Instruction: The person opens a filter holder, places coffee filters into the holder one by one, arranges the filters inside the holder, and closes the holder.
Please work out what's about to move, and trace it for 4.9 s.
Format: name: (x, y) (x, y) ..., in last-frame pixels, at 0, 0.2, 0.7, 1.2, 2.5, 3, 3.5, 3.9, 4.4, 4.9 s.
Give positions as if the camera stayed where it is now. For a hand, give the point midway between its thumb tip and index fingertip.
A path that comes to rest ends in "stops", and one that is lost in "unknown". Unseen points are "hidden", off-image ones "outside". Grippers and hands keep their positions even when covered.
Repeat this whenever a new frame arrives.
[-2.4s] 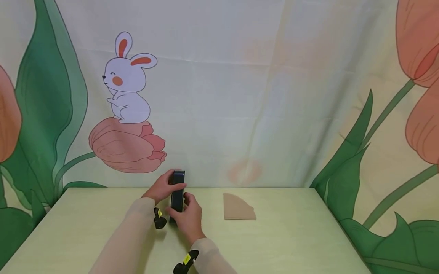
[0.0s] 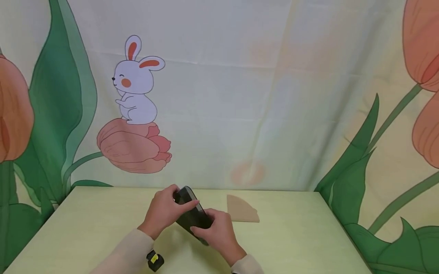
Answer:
black filter holder with translucent lid: (192, 215) (194, 221) (197, 231) (192, 242) (181, 250) (180, 250) (179, 249) (179, 254) stops
left hand: (189, 193) (189, 198) (189, 215) (185, 230) (177, 238) stops
right hand: (192, 211) (193, 217) (199, 226) (195, 235) (185, 242) (183, 241) (178, 232) (167, 225) (165, 227) (181, 222)

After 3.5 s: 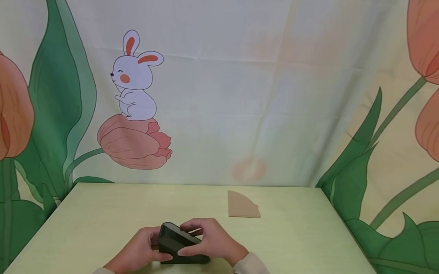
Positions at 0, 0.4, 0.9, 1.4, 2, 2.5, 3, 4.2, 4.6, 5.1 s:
right hand: (178, 228) (168, 221) (165, 223) (181, 218) (202, 216) (214, 218) (223, 219) (232, 213) (232, 191) (234, 192)

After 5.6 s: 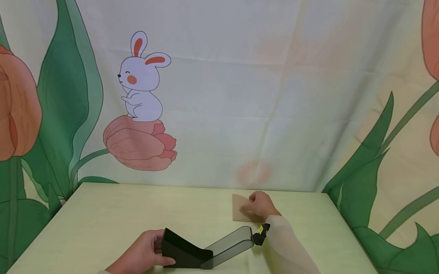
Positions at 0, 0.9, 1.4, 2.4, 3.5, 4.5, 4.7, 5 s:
brown paper coffee filter: (242, 209) (242, 209) (242, 209) (242, 208) (248, 199) (230, 211) (223, 216) (212, 223)
right hand: (238, 196) (238, 196) (237, 197) (237, 196) (243, 191) (226, 199) (220, 202) (210, 209)

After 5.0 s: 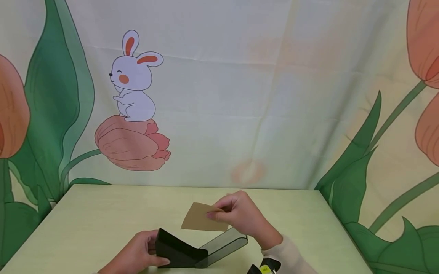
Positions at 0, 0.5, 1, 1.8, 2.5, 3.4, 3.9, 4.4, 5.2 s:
brown paper coffee filter: (204, 218) (194, 230) (186, 236) (178, 243) (177, 245) (177, 246) (176, 245) (177, 245) (183, 248)
right hand: (204, 208) (194, 217) (187, 223) (180, 234) (181, 240) (179, 240) (181, 237) (181, 238) (203, 207)

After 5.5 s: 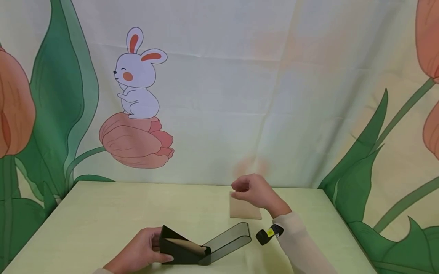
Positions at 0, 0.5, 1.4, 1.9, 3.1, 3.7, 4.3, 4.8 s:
right hand: (225, 186) (234, 191) (236, 195) (236, 194) (235, 195) (235, 196) (234, 193) (234, 192)

